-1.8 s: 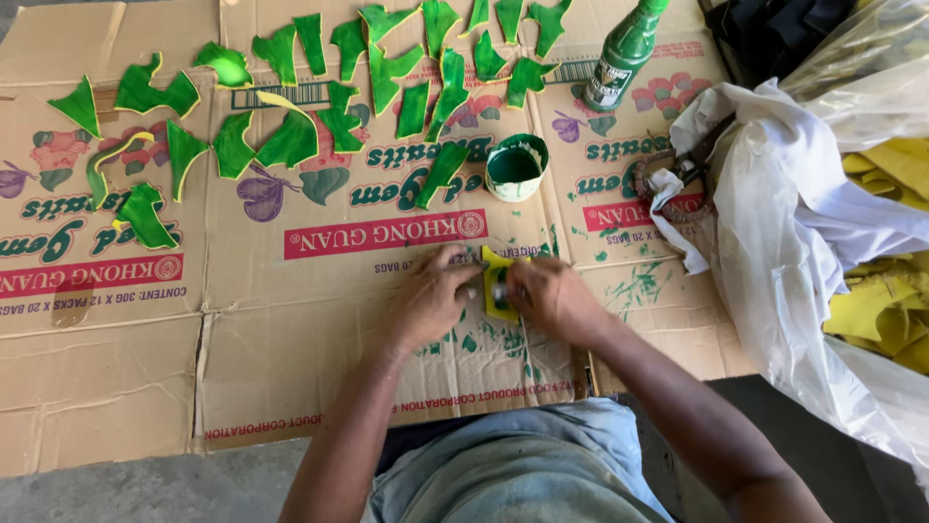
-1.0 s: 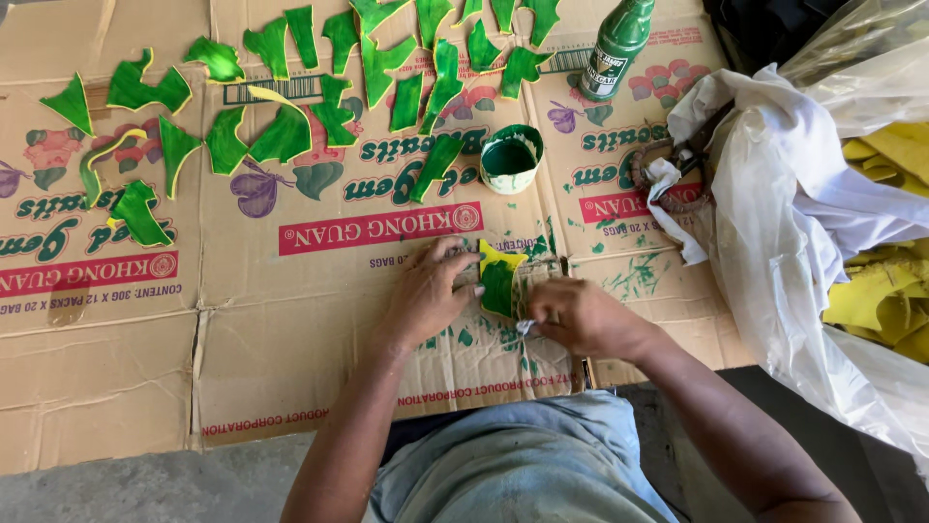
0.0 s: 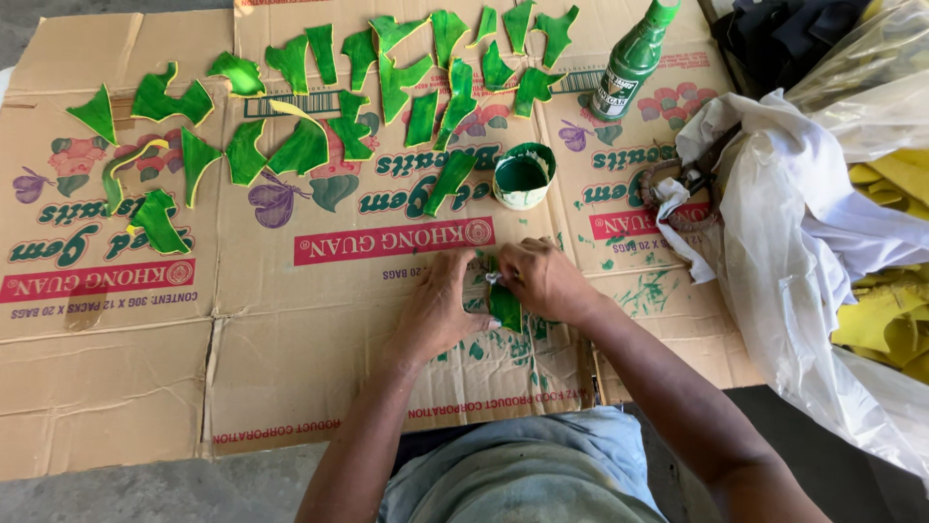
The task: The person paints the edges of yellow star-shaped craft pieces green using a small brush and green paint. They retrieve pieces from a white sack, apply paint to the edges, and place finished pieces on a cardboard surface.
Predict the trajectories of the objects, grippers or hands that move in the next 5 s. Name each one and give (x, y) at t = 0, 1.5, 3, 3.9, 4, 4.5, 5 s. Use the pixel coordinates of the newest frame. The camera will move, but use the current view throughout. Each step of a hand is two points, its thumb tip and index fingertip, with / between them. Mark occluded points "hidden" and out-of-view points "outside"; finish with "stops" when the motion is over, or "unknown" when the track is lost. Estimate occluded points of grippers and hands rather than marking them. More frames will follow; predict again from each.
small craft piece painted green: (504, 304) (506, 299) (506, 278) (504, 278) (502, 276) (496, 280) (485, 297)
paint-soaked cloth dauber: (491, 275) (489, 260) (502, 301) (512, 299) (498, 302) (496, 312) (481, 277)
left hand: (493, 320)/(471, 246) (490, 320)/(469, 249) (486, 320)/(488, 267) (488, 321)/(486, 262) (486, 322)/(484, 260) (481, 338)/(471, 247) (512, 320)/(463, 274)
right hand: (502, 265)/(508, 259) (495, 264)/(498, 258) (511, 305)/(519, 301) (526, 304)/(539, 294) (507, 307)/(520, 297) (505, 318)/(518, 308) (487, 283)/(498, 275)

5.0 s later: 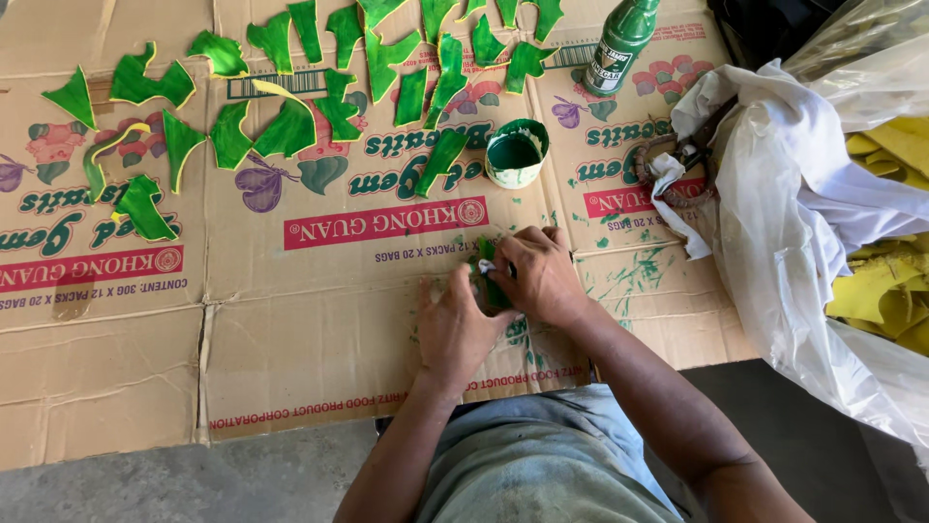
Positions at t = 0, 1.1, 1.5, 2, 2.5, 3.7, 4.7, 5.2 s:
small craft piece painted green: (491, 288) (504, 260) (303, 260) (201, 230) (217, 197) stops
paint-soaked cloth dauber: (486, 267) (572, 261) (529, 262) (536, 273) (598, 300) hidden (640, 238) (449, 132)
yellow angular craft piece: hidden hidden hidden hidden hidden outside (822, 304) (822, 304)
left hand: (518, 311)/(467, 265) (525, 284)/(482, 231) (331, 279)/(254, 251) (227, 247)/(158, 211) (474, 246)/(453, 210) outside (544, 347)/(538, 319) (365, 345)/(348, 324)
right hand: (492, 273)/(503, 265) (581, 271)/(604, 273) (536, 268)/(552, 268) (540, 270)/(555, 270) (603, 311)/(613, 301) (638, 328)/(644, 300) (655, 249)/(653, 235) (460, 132)/(450, 130)

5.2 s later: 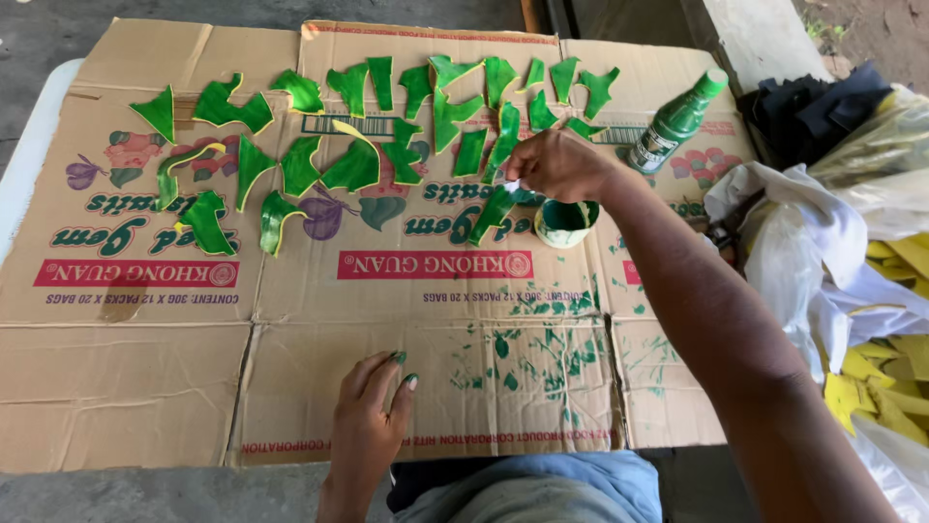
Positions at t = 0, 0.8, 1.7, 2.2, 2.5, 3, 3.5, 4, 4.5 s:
paint-soaked cloth dauber: (511, 186) (536, 185) stops
left hand: (410, 383)/(395, 360) (415, 327)/(401, 289) (433, 370)/(422, 343) (401, 263)/(377, 228) (461, 328)/(446, 274) (481, 446)/(488, 403) (707, 470)/(716, 412) (695, 418)/(693, 379) (665, 383)/(659, 354)
right hand: (520, 186)/(510, 183) (557, 138)/(511, 142) (510, 301)/(513, 264) (485, 294)/(502, 242) (480, 296)/(489, 246) (508, 413)/(481, 376) (895, 366)/(886, 341) outside outside

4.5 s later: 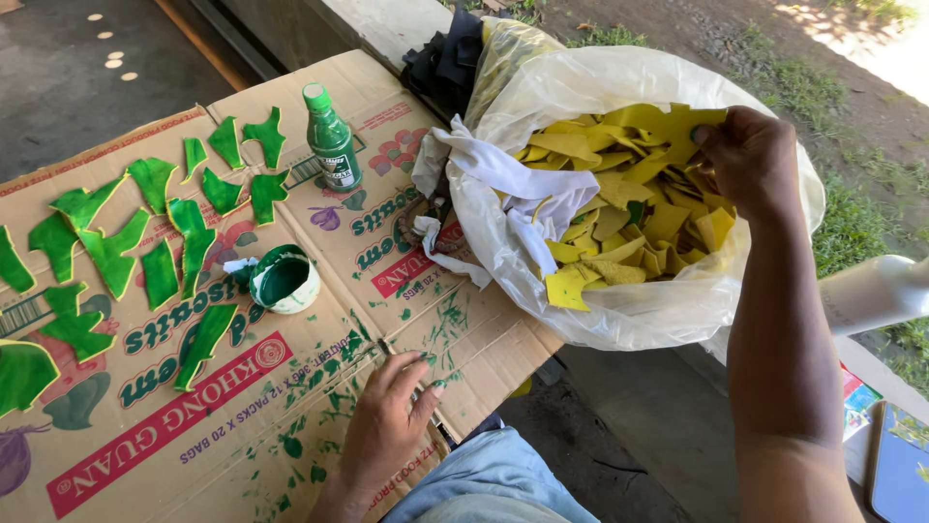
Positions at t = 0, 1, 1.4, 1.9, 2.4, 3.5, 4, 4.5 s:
white rag strip: (441, 250) (433, 240) (452, 370) (462, 346) (470, 324) (442, 300) (433, 327) (439, 301)
yellow forked craft piece: (668, 128) (401, 346) (395, 347) (416, 332) (415, 335) (437, 326) (448, 302) (443, 322)
left hand: (440, 387)/(428, 362) (373, 368)/(353, 366) (454, 349)/(453, 337) (425, 350)/(421, 345) (411, 373)/(401, 355) (429, 341)/(430, 313) (431, 345)/(421, 284) (413, 299)/(440, 286)
right hand: (703, 130)/(698, 132) (460, 278)/(455, 262) (453, 358)/(461, 318) (467, 363)/(458, 348) (484, 336)/(483, 323) (461, 302)/(454, 287) (447, 317)/(444, 312) (451, 304)/(455, 299)

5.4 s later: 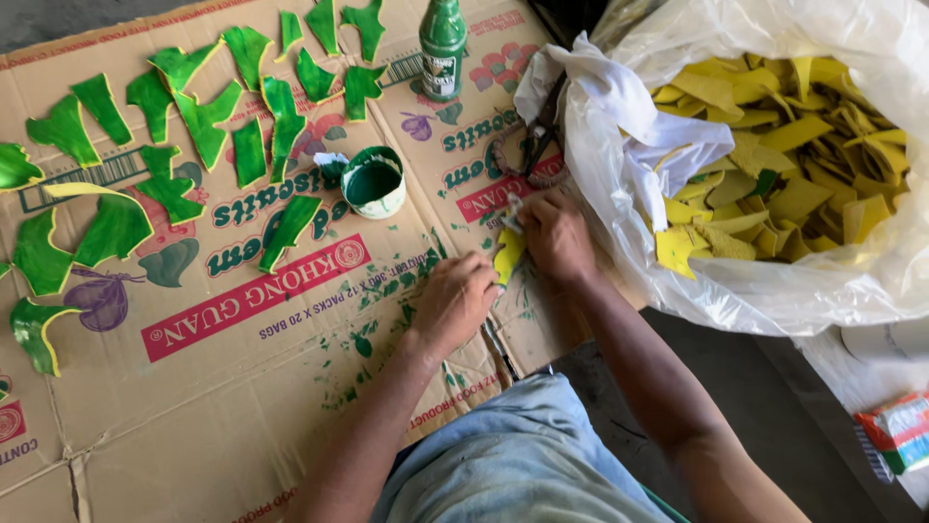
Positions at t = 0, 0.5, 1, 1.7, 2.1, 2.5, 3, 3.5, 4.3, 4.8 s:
white rag strip: (514, 215) (524, 179) (508, 200) (524, 167) (527, 208) (500, 233) (505, 360) (525, 192) (579, 153) (551, 194)
yellow forked craft piece: (508, 256) (512, 245) (503, 245) (518, 241) (513, 241) (503, 240) (513, 237) (510, 235) (534, 196) (505, 259)
left hand: (501, 293)/(496, 280) (498, 287)/(498, 274) (497, 295)/(495, 282) (499, 291)/(497, 276) (477, 226)/(491, 209) (493, 221)/(512, 210) (502, 221)/(508, 192) (504, 287)/(482, 223) (498, 220)/(491, 214) (463, 277)/(465, 264)
right hand: (523, 224)/(522, 223) (541, 180)/(542, 173) (523, 239)/(518, 241) (533, 179)/(534, 180) (543, 225)/(539, 209) (512, 260)/(503, 253) (527, 345)/(509, 346) (533, 210)/(528, 197) (610, 173)/(601, 150) (559, 211)/(555, 192)

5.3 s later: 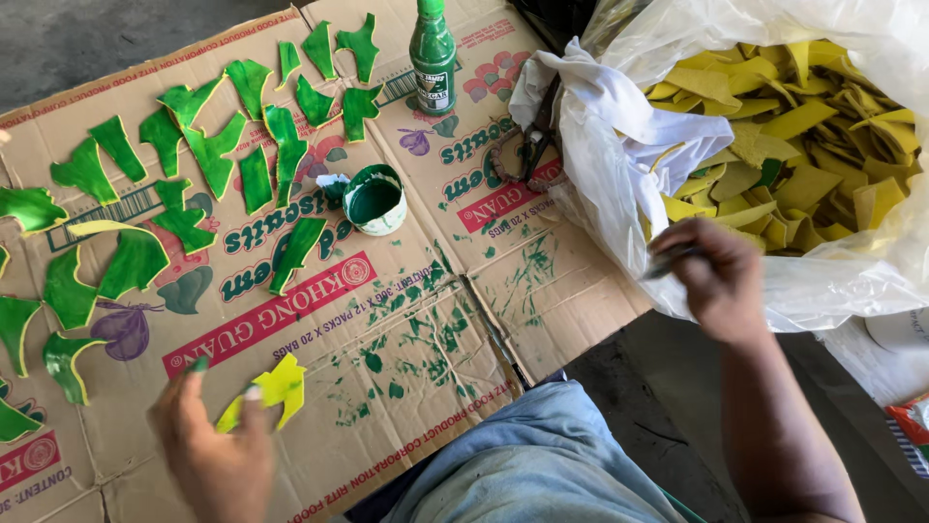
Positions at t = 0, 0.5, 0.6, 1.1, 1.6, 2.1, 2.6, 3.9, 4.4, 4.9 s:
white rag strip: (665, 263) (766, 170) (764, 168) (754, 157) (744, 145) hidden hidden hidden hidden hidden
bunch of long yellow craft pieces: hidden hidden hidden (786, 146) (700, 184) (666, 166) (709, 168) (793, 64) (797, 46) (666, 144)
white plastic sack of yellow pieces: (769, 153) (769, 153) (769, 153) (769, 153) (769, 153) (783, 136) (799, 133) (800, 141) stops
left hand: (248, 388)/(200, 363) (630, 428)/(587, 347) (635, 425)/(588, 347) (496, 331)/(475, 298) (608, 312)/(604, 228) (613, 203)/(642, 148) (591, 248)/(614, 183) (538, 281)/(520, 245) (681, 128)/(696, 6) (602, 166)/(598, 152)
right hand: (688, 262)/(662, 249) (723, 175)/(738, 160) (699, 198)/(709, 175) (893, 71)/(914, 80) (710, 142)/(729, 142) (682, 142)/(697, 132) (706, 117)/(713, 99) (851, 46)/(872, 63) (870, 14)/(888, 14) (752, 116)/(760, 106)

